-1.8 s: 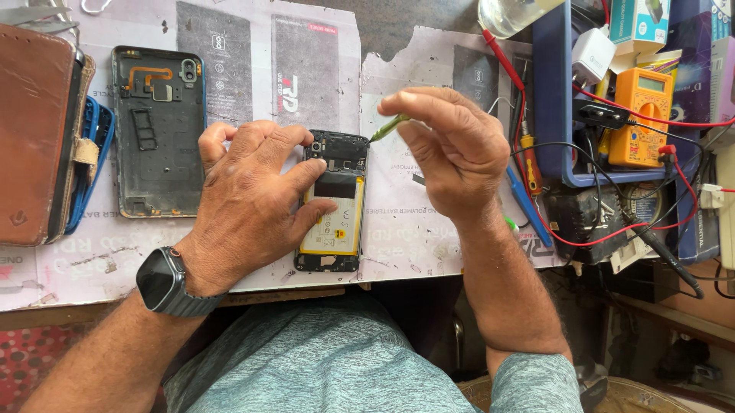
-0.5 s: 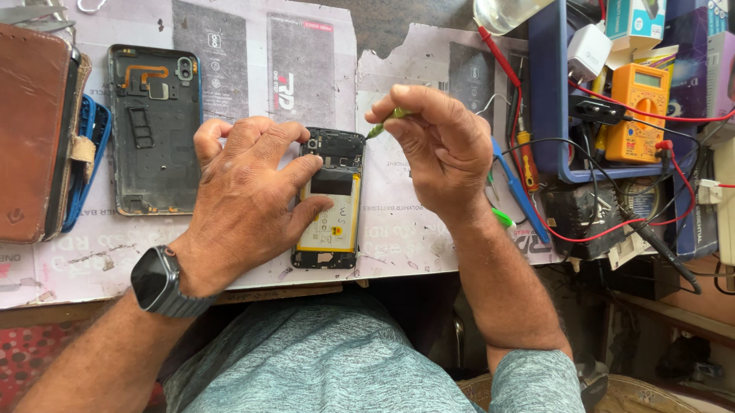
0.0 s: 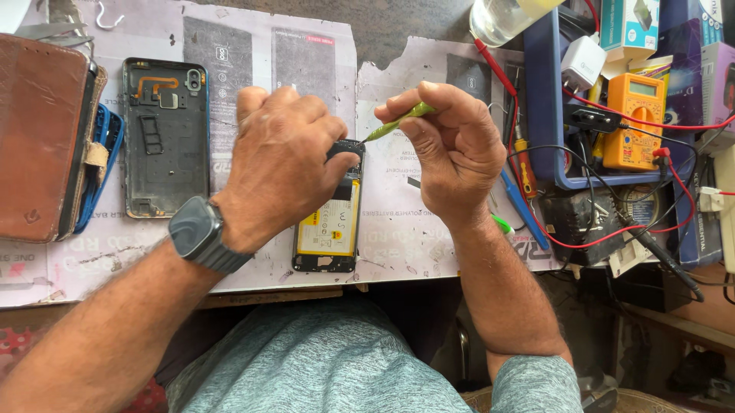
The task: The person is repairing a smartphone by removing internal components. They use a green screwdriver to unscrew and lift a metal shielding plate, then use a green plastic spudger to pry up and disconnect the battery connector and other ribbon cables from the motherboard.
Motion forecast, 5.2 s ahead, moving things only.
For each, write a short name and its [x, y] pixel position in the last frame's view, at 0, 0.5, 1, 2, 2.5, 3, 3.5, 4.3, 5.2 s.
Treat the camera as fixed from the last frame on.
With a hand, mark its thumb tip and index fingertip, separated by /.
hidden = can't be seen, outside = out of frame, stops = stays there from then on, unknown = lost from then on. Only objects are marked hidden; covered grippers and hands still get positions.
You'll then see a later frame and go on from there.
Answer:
green precision screwdriver: [404, 118] [419, 112] [348, 192] [377, 171] [383, 130] [361, 126] [360, 127] [326, 128] [326, 124]
opened smartphone with yellow-edged battery: [328, 206] [329, 201] [316, 208] [313, 206] [315, 197] [315, 201] stops
left hand: [355, 162]/[339, 141] [199, 146]/[193, 140] [315, 225]/[287, 149] [314, 198]/[307, 175] [306, 201]/[315, 180] stops
right hand: [407, 123]/[423, 90] [427, 109]/[452, 72] [335, 191]/[341, 181] [344, 173]/[354, 169] [371, 137]/[389, 108] [352, 140]/[378, 99] [351, 141]/[376, 100] [330, 134]/[329, 105] [327, 135]/[325, 109]

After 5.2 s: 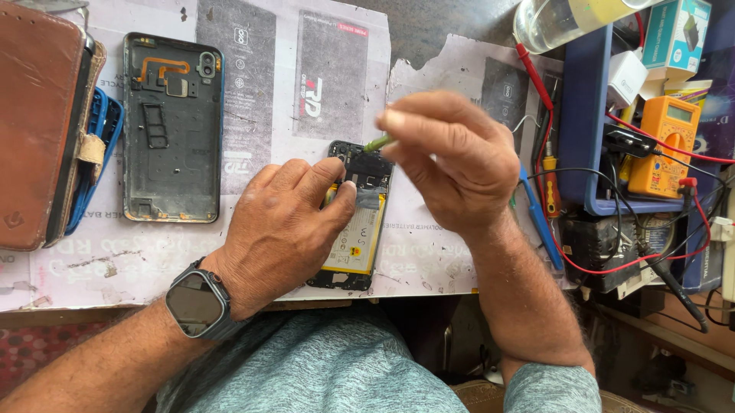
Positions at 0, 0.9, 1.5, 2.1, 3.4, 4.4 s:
green precision screwdriver: [382, 141] [383, 142] [380, 146] [385, 144] [400, 129] [425, 134]
left hand: [337, 216]/[349, 186] [340, 213]/[349, 184] [338, 211]/[344, 183] [339, 206]/[347, 182] [358, 211]/[342, 170] [326, 229]/[300, 171]
right hand: [380, 151]/[387, 126] [385, 150]/[390, 126] [380, 152]/[386, 124] [386, 151]/[394, 120] [408, 130]/[422, 95] [419, 140]/[436, 99]

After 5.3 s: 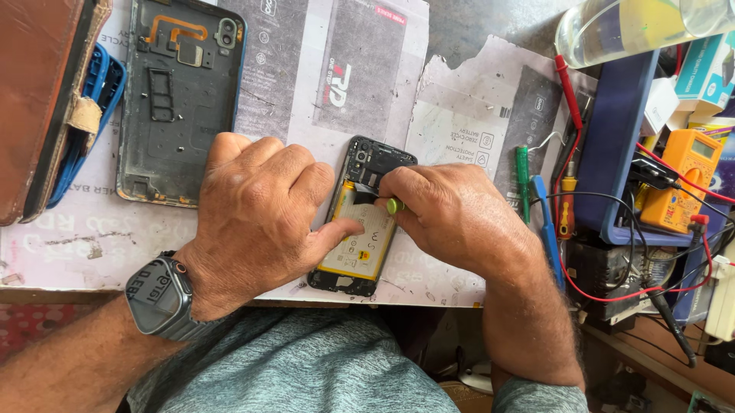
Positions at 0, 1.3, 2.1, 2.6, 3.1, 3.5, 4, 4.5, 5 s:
green precision screwdriver: [395, 206] [418, 161] [358, 182] [368, 181] [374, 179] [377, 181] [380, 174] [380, 178] [385, 173]
left hand: [360, 236]/[320, 197] [359, 240]/[319, 219] [358, 238]/[320, 216] [359, 237]/[318, 213] stops
right hand: [386, 208]/[393, 192] [419, 167]/[449, 130] [378, 198]/[388, 173] [387, 195]/[388, 176] [386, 192]/[391, 172] [392, 191]/[392, 166] [386, 195]/[394, 168] [387, 187]/[401, 158] [384, 188]/[397, 158]

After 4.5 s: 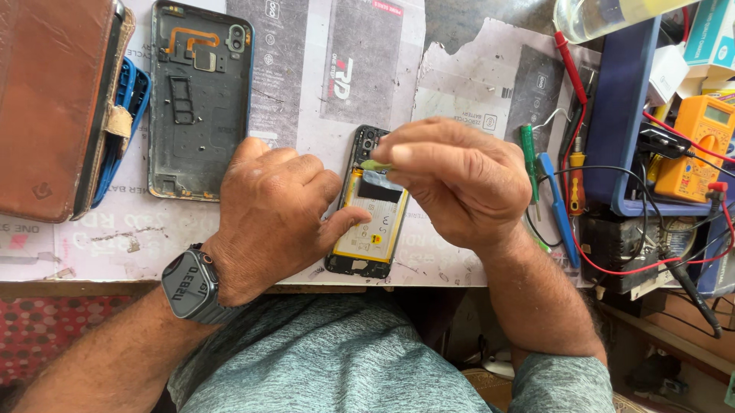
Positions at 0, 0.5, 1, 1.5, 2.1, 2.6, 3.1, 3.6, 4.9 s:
green precision screwdriver: [378, 165] [382, 160] [386, 157] [412, 176] [416, 181] [419, 173] [449, 142] [529, 159] [478, 149]
opened smartphone with yellow-edged battery: [367, 203] [367, 204] [368, 204] [367, 202] [366, 205] [367, 205] [378, 201] [383, 194] [385, 186]
left hand: [368, 223]/[326, 201] [367, 224]/[327, 202] [365, 224]/[324, 201] [364, 222]/[321, 202] [364, 223]/[320, 204] [371, 185]/[379, 106] [375, 182]/[389, 125] [365, 156]/[386, 121] [373, 175]/[373, 167]
right hand: [385, 174]/[396, 145] [383, 175]/[392, 144] [396, 164]/[398, 135] [389, 205]/[398, 167] [398, 181]/[405, 173] [399, 179]/[409, 170] [435, 156]/[442, 144] [495, 164]/[500, 136] [480, 160]/[533, 116]

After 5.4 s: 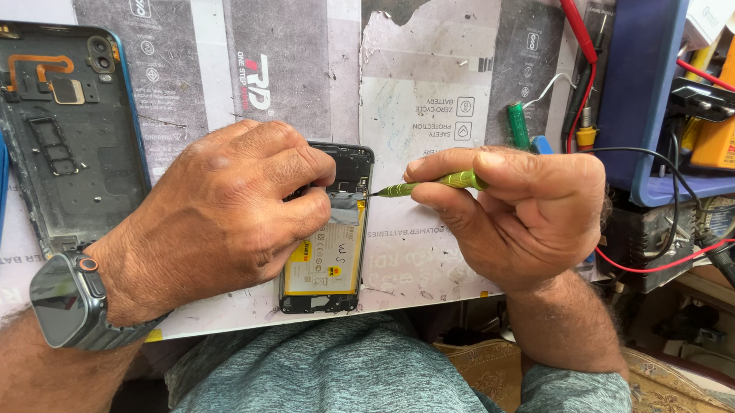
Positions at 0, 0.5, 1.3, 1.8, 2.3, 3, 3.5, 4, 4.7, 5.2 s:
green precision screwdriver: [430, 185] [419, 216] [377, 222] [382, 225] [379, 223] [384, 219] [381, 224] [379, 223] [494, 150] [506, 142]
black motherboard shielding plate: [346, 171] [346, 171] [346, 171] [346, 171] [346, 171] [342, 166] [342, 166] [340, 167] [333, 152] [35, 88]
left hand: [317, 213]/[307, 210] [314, 213]/[306, 209] [310, 207]/[307, 205] [308, 202]/[309, 201] [309, 197]/[316, 190] [315, 196]/[314, 190] [320, 195]/[322, 186] [315, 193]/[319, 187] [301, 180]/[304, 174] outside
right hand: [437, 195]/[496, 143] [408, 229]/[430, 197] [392, 244]/[396, 226] [392, 248]/[399, 228] [404, 247]/[405, 229] [391, 230]/[401, 211] [387, 238]/[393, 222] [390, 235]/[396, 219] [530, 152]/[612, 106] [549, 132]/[630, 97]

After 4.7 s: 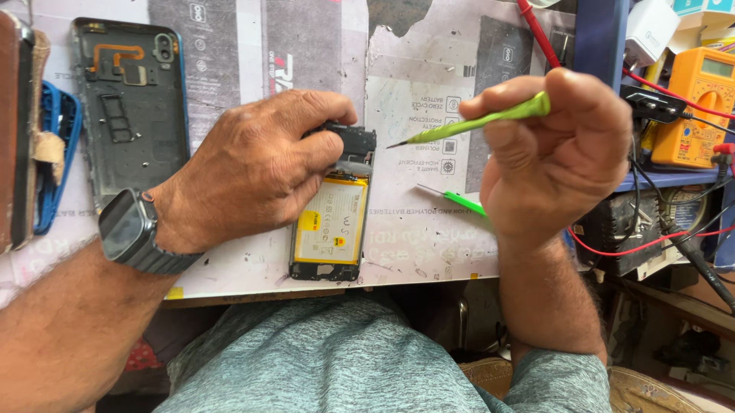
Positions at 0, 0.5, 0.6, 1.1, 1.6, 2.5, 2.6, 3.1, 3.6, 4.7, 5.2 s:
green precision screwdriver: [473, 124] [483, 120] [476, 112] [488, 124] [404, 144] [433, 116] [441, 110] [437, 107] [441, 105] [456, 92] [413, 69]
opened smartphone with yellow-edged battery: [332, 206] [332, 206] [332, 206] [332, 206] [336, 201] [342, 177] [348, 176] [351, 182] [354, 175] [364, 173] [363, 170]
black motherboard shielding plate: [348, 145] [127, 81] [124, 102] [155, 91] [139, 97] stops
left hand: [322, 162]/[326, 153] [115, 110]/[103, 121] [107, 128]/[96, 135] [108, 113]/[119, 112] [318, 288]/[315, 224] [316, 249]/[233, 158] [304, 221]/[253, 132] [317, 183]/[336, 149] [316, 145]/[318, 140] [320, 112]/[318, 138] [310, 154]/[301, 149]
right hand: [501, 125]/[552, 82] [513, 109]/[565, 78] [509, 103]/[560, 71] [504, 120]/[558, 57] [378, 162]/[384, 125] [381, 133]/[396, 109] [388, 129]/[403, 104] [390, 126]/[399, 102] [388, 121]/[401, 99] [392, 115]/[412, 92] [383, 108]/[389, 75]

